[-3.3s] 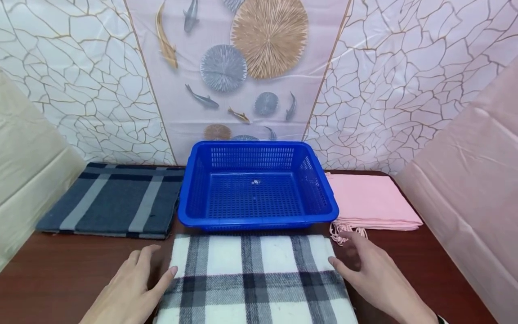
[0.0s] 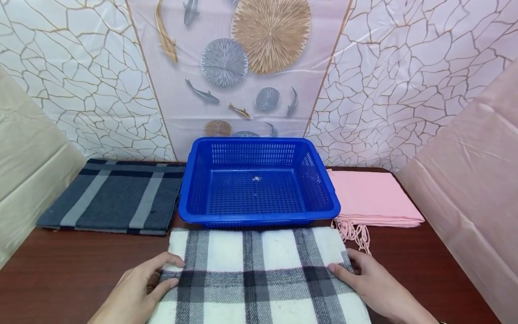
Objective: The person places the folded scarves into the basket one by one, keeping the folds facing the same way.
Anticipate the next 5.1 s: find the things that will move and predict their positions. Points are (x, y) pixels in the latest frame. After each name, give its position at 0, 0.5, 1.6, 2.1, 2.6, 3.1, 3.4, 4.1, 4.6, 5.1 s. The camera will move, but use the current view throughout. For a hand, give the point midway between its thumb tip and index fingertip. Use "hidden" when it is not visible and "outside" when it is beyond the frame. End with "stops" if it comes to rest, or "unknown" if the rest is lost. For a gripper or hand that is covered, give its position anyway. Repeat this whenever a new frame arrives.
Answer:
white and grey plaid scarf: (256, 286) (257, 286) (264, 264) (265, 238) (266, 211) (264, 187) (264, 175) (264, 164) (260, 169) (259, 173)
left hand: (189, 271) (181, 273) (176, 247) (182, 214) (192, 189) (196, 167) (200, 156) (209, 147) (209, 153) (210, 155)
right hand: (331, 260) (341, 256) (351, 227) (347, 204) (344, 181) (336, 163) (335, 153) (328, 149) (322, 155) (324, 156)

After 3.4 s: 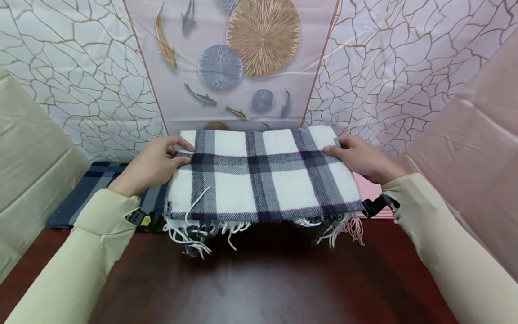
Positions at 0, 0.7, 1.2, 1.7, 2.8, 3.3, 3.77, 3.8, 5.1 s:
white and grey plaid scarf: (260, 172) (260, 162) (256, 167) (256, 170) (256, 177) (255, 180) stops
left hand: (199, 155) (208, 147) (208, 153) (209, 155) (210, 162) (215, 166) (234, 161) (236, 160) (239, 175)
right hand: (326, 150) (321, 146) (315, 153) (317, 154) (310, 159) (309, 160) (292, 161) (289, 161) (274, 172)

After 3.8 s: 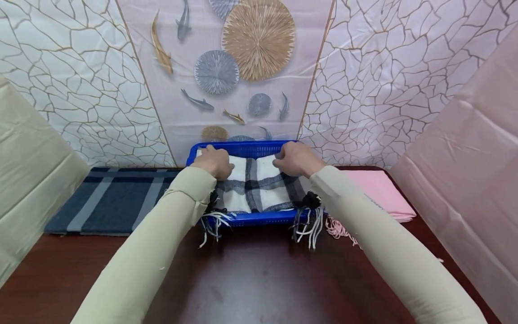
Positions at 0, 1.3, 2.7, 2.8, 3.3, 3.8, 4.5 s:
left hand: (234, 164) (237, 178) (255, 182) (253, 186) (243, 209) (241, 206) (209, 214)
right hand: (286, 164) (272, 176) (264, 180) (269, 183) (279, 206) (275, 203) (304, 215)

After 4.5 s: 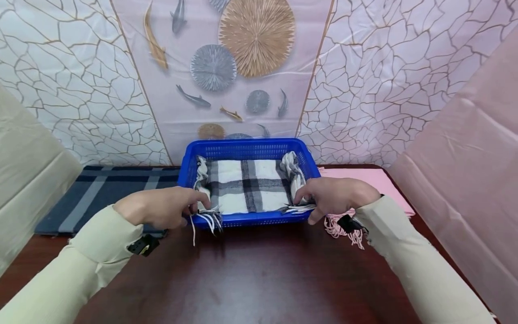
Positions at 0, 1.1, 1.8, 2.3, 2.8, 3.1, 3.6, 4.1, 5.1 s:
left hand: (206, 215) (247, 214) (251, 207) (258, 203) (260, 207) (257, 206) (256, 206) (233, 222) (278, 194)
right hand: (304, 215) (270, 204) (262, 206) (256, 202) (256, 209) (250, 214) (252, 216) (273, 217) (300, 183)

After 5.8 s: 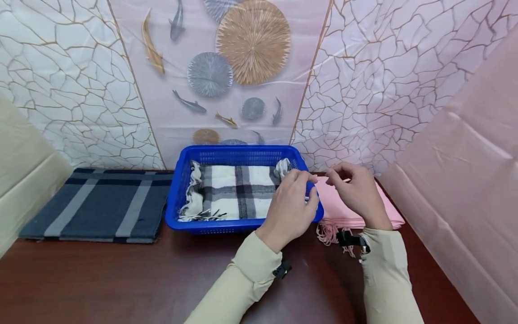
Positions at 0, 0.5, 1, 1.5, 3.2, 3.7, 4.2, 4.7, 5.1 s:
pink fringed scarf: (340, 202) (340, 202) (340, 202) (356, 196) (358, 211) (357, 211) (363, 211) (374, 208) (380, 202)
left hand: (320, 185) (332, 179) (344, 187) (359, 198) unknown
right hand: (330, 173) (352, 170) (370, 170) (376, 179) (394, 217) (395, 214) (400, 207) (412, 199) (416, 191)

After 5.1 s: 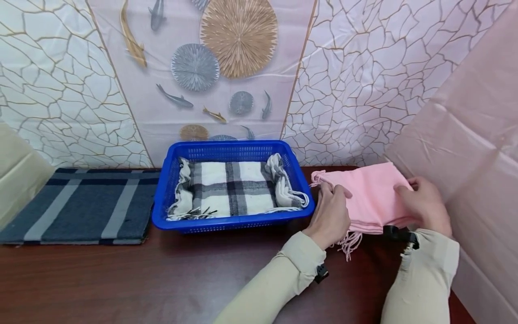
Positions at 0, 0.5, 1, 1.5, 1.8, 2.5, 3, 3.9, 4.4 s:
pink fringed scarf: (368, 196) (368, 188) (359, 177) (338, 169) (323, 166) (288, 162) (261, 160) (238, 149) (235, 163)
left hand: (349, 201) (345, 186) (332, 170) (310, 159) (295, 157) (260, 157) (233, 156) (210, 141) (208, 155)
right hand: (405, 184) (411, 176) (403, 162) (384, 153) (371, 151) (333, 145) (304, 144) (282, 136) (277, 149)

